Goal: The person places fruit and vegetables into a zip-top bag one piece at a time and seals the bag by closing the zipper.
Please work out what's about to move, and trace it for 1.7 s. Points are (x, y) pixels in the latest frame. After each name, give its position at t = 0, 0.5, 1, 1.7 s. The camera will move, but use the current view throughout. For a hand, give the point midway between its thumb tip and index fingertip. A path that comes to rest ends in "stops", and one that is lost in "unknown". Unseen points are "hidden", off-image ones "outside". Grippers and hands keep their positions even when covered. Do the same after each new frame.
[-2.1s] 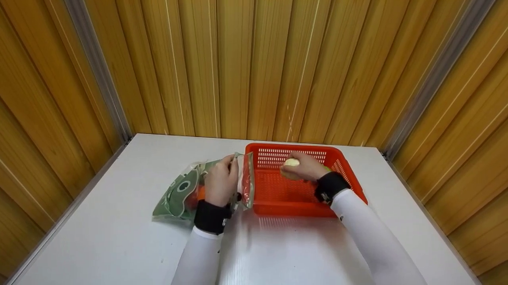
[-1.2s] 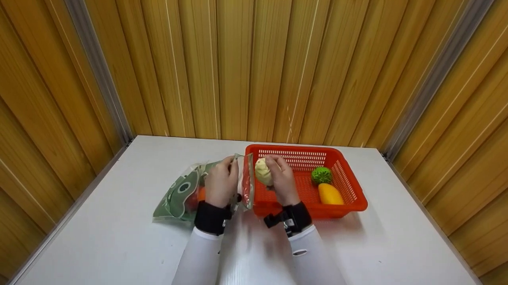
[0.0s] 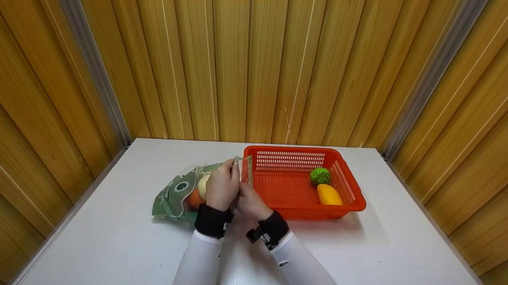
right hand: (232, 195) (237, 184) (262, 167) unknown

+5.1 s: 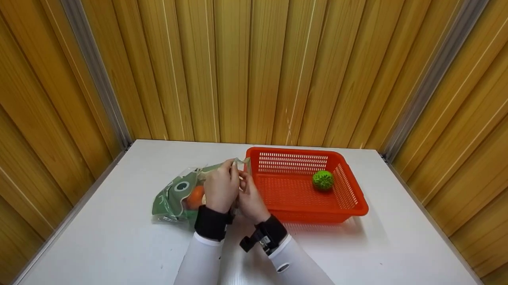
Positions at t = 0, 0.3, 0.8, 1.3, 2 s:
yellow mango: (226, 176) (216, 175) (226, 181) (237, 187) (237, 192)

